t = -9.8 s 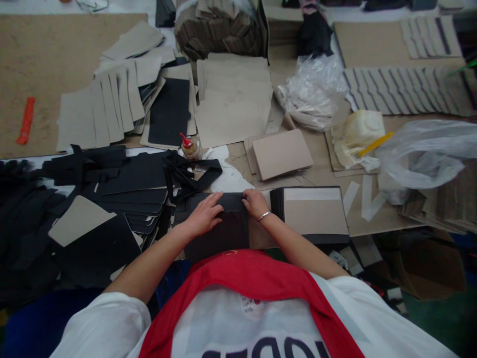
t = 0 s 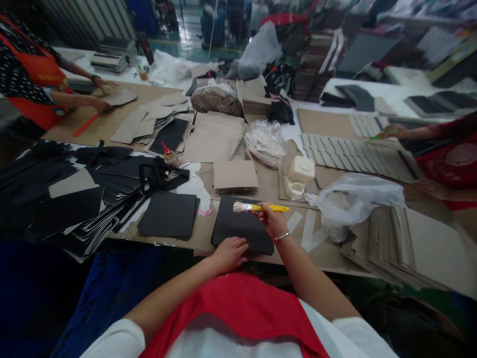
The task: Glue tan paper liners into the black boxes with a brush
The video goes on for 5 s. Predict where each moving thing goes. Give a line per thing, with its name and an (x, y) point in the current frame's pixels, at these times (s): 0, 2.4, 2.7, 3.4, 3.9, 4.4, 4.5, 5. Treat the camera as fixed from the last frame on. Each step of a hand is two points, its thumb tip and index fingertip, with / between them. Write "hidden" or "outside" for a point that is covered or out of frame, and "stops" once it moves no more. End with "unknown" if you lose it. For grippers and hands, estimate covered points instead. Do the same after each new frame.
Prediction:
yellow-handled glue brush: (260, 208) (264, 160) (265, 165) (269, 175) (262, 166) (299, 199) (302, 212) (284, 226)
tan paper liner: (236, 174) (236, 174) (236, 174) (237, 171) (211, 138) (252, 183) (255, 198) (246, 218)
left hand: (244, 257)/(248, 245) (242, 183)/(242, 182) (242, 184)/(243, 182) (240, 180)/(240, 181) (205, 153)/(201, 151) (222, 187)/(219, 188) (222, 201)/(220, 204) (220, 222)/(219, 226)
right hand: (263, 202)/(262, 204) (258, 156)/(258, 160) unknown

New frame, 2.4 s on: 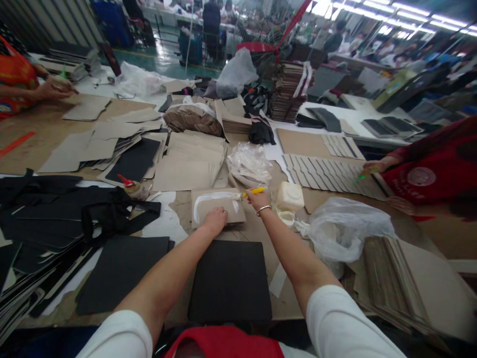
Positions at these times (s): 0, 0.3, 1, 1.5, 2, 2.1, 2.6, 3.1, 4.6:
yellow-handled glue brush: (249, 193) (251, 198) (256, 210) (248, 207) (299, 260) (304, 276) (281, 282) (278, 279) (278, 269)
tan paper liner: (218, 206) (218, 206) (218, 204) (180, 179) (237, 235) (243, 255) (232, 274) stops
left hand: (225, 221)/(226, 217) (226, 222)/(226, 218) (223, 219)/(223, 218) (168, 208)/(163, 203) (195, 258)/(193, 252) (197, 274)/(195, 272) (198, 290)/(196, 293) (197, 288)/(195, 292) (204, 291)/(217, 282)

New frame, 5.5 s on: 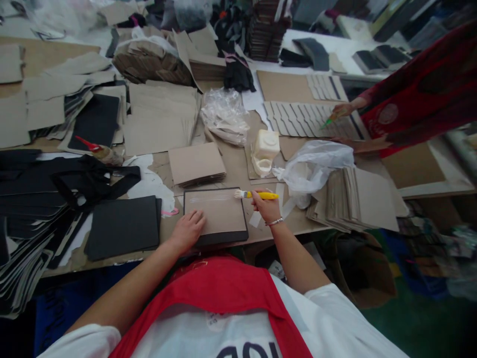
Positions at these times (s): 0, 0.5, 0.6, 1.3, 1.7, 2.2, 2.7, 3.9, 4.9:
yellow-handled glue brush: (256, 195) (214, 194) (232, 194) (261, 220) (274, 210) (258, 204) (244, 189) (234, 195) (228, 194)
translucent white strip: (256, 218) (256, 218) (256, 218) (263, 206) (261, 219) (231, 225) (213, 196) (209, 194) (209, 194)
left hand: (200, 227)/(206, 219) (205, 226)/(207, 220) (205, 226)/(207, 220) (205, 227)/(206, 220) (230, 228)/(228, 206) (234, 226)/(231, 228) (192, 196)/(189, 204) (185, 214)/(178, 200) (78, 238)/(71, 234)
right hand: (253, 191)/(253, 193) (212, 191)/(212, 192) (228, 191)/(228, 192) (255, 226)/(253, 222) (261, 215)/(262, 210) (245, 209)/(250, 204) (235, 191)/(237, 189) (231, 206)/(224, 202) (219, 205)/(218, 198)

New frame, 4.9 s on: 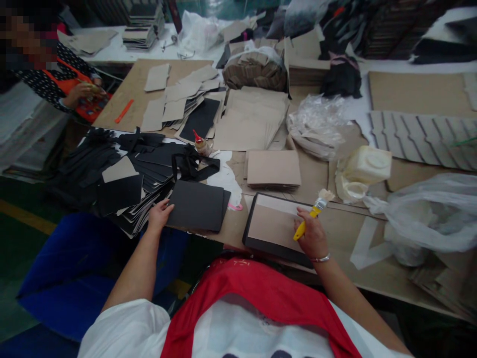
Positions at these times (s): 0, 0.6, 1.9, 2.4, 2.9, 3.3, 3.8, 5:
yellow-handled glue brush: (313, 214) (313, 216) (339, 236) (335, 239) (338, 180) (271, 166) hidden (336, 187)
black sheet: (195, 205) (200, 208) (280, 222) (286, 229) (286, 250) stops
tan paper liner: (274, 167) (274, 167) (274, 167) (274, 167) (274, 167) (274, 167) (274, 167) (285, 153)
left hand: (176, 205)/(172, 200) (178, 210)/(175, 208) (250, 219)/(246, 215) (259, 222)/(251, 226) (284, 199)/(280, 190) (295, 192)/(286, 182) (291, 184)/(285, 180) (282, 168)/(276, 166)
right hand: (297, 222)/(297, 214) (295, 224)/(296, 216) (317, 235)/(322, 232) (315, 239)/(318, 237) (344, 177)/(331, 179) (270, 164)/(269, 167) unknown

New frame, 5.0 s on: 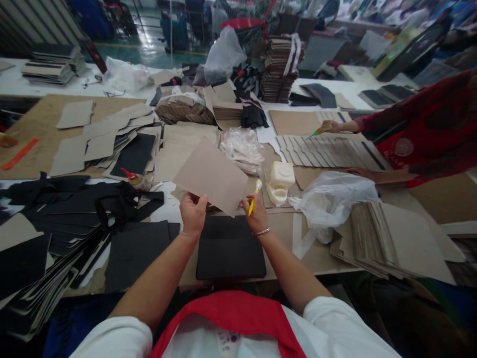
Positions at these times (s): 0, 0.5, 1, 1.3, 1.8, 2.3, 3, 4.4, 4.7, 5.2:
yellow-handled glue brush: (254, 198) (285, 232) (268, 234) (267, 231) (267, 233) (267, 231) (254, 223) (303, 252) (305, 248) (267, 220)
tan paper liner: (212, 177) (243, 230) (230, 240) stops
translucent white strip: (304, 242) (304, 242) (304, 242) (304, 242) (304, 242) (304, 242) (304, 242) (306, 243) (285, 257) (233, 232)
left hand: (206, 193)/(202, 191) (203, 239)/(203, 242) (200, 254)/(200, 262) (200, 252)/(199, 261) (203, 254)/(200, 262) (202, 252)/(199, 261) (211, 258)/(219, 251) (222, 259)/(220, 250) (267, 263)/(264, 235) (217, 234)/(213, 236)
right hand: (244, 200)/(247, 197) (273, 235)/(278, 231) (258, 239)/(261, 235) (256, 237)/(259, 234) (257, 238)/(259, 233) (256, 237)/(258, 233) (252, 216)/(248, 217) (297, 257)/(293, 252) (291, 253)/(293, 249) (256, 224)/(259, 220)

